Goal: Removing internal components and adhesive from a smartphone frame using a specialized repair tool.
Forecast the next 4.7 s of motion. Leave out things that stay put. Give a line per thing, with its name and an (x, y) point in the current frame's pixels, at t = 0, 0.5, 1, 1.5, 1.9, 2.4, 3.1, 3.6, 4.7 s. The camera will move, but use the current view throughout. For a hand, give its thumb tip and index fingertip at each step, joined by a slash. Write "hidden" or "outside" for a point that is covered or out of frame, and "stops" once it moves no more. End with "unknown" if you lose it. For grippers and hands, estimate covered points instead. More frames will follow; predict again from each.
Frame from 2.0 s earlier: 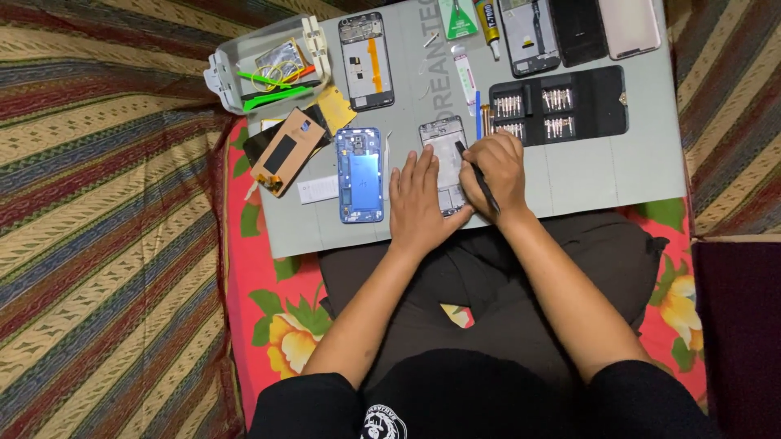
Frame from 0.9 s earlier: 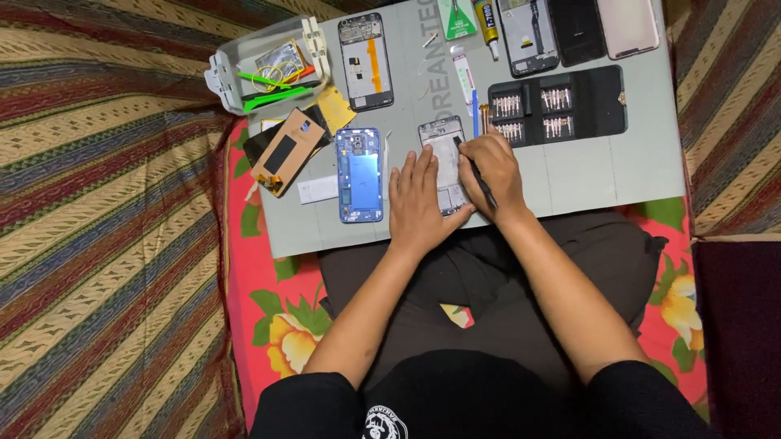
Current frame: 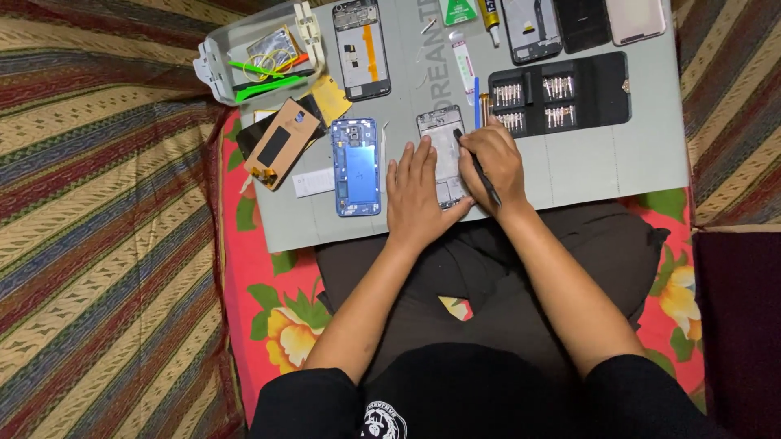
black plastic spudger: (477, 167) (476, 169) (476, 167) (474, 168) (475, 169) (474, 168) (475, 171) (475, 170) (533, 160)
left hand: (471, 199)/(434, 150) (469, 200)/(434, 151) (470, 200)/(434, 152) (470, 200)/(434, 152) (470, 201)/(435, 152) (470, 201)/(435, 153) (469, 203)/(435, 153) (470, 202)/(435, 154) (483, 163)/(478, 149)
right hand: (460, 144)/(461, 143) (460, 144)/(461, 144) (458, 143)/(460, 143) (457, 145)/(459, 145) (458, 145)/(460, 146) (457, 145)/(459, 144) (458, 146)/(460, 146) (459, 146)/(461, 147) (512, 146)/(511, 154)

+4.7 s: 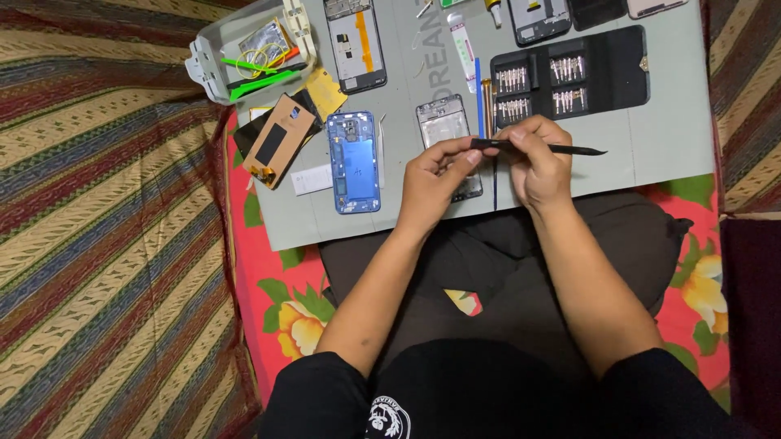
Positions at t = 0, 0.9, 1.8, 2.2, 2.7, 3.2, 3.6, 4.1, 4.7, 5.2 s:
black plastic spudger: (538, 148) (519, 154) (509, 166) (499, 164) (502, 157) (495, 174) (498, 158) (440, 123) (416, 137) (406, 134)
flat metal pry blade with white label: (464, 48) (464, 48) (464, 48) (464, 48) (464, 48) (464, 48) (464, 48) (464, 48) (464, 48) (440, 54)
left hand: (482, 155)/(477, 138) (435, 148)/(441, 149) (440, 165)/(444, 159) (426, 162)/(432, 157) (413, 156)/(422, 154) (436, 172)/(423, 147) (434, 168)/(429, 157) (424, 167)/(416, 175) (427, 172)/(422, 176) (428, 171)/(424, 171)
right hand: (516, 133)/(515, 142) (483, 160)/(497, 149) (473, 178)/(484, 168) (459, 172)/(468, 165) (472, 165)/(476, 153) (463, 167)/(465, 157) (471, 166)/(473, 155) (504, 101)/(502, 89) (480, 67)/(487, 59) (452, 55)/(459, 55)

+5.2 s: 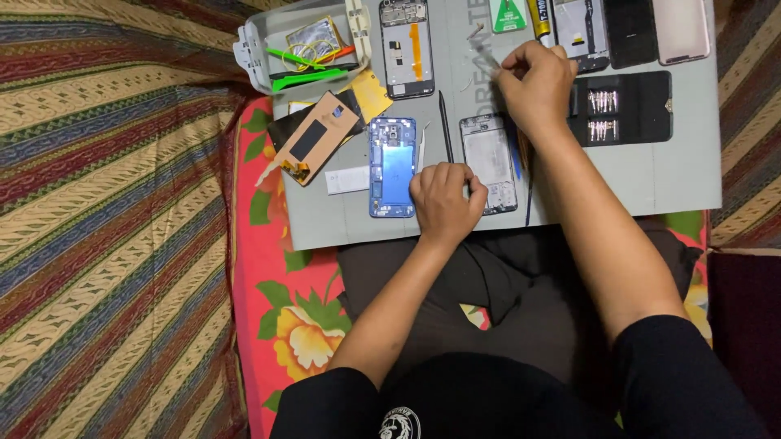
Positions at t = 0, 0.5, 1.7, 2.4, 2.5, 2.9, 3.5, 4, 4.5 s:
flat metal pry blade with white label: (493, 68) (539, 116) (510, 167) (506, 161) stops
left hand: (471, 180)/(469, 179) (479, 184)/(474, 174) (492, 189)/(487, 164) (489, 195)/(486, 166) stops
right hand: (499, 72)/(507, 72) (533, 141)/(544, 95) (508, 182)/(504, 157) (502, 177)/(502, 159) stops

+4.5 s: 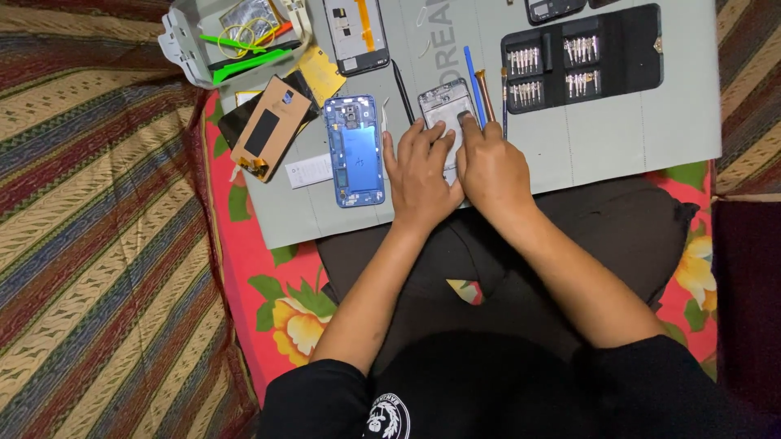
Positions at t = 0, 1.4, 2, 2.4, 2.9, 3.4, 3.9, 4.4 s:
black plastic spudger: (408, 109) (408, 109) (408, 109) (408, 109) (408, 109) (408, 109) (414, 106) (434, 120)
flat metal pry blade with white label: (467, 124) (466, 125) (490, 91) (508, 66) (491, 50) (494, 46) (493, 59) (490, 64)
left hand: (454, 159)/(454, 136) (454, 158)/(454, 135) (461, 163)/(453, 136) (461, 166)/(458, 115) (461, 163)/(456, 116) (439, 155)/(428, 114) (411, 154)/(401, 127) (425, 152)/(420, 146)
right hand: (468, 143)/(468, 120) (468, 142)/(467, 121) (503, 118)/(493, 99) (516, 72)/(510, 40) (492, 86)/(484, 57) (495, 89)/(490, 59) (500, 89)/(498, 70) (495, 134)/(494, 112)

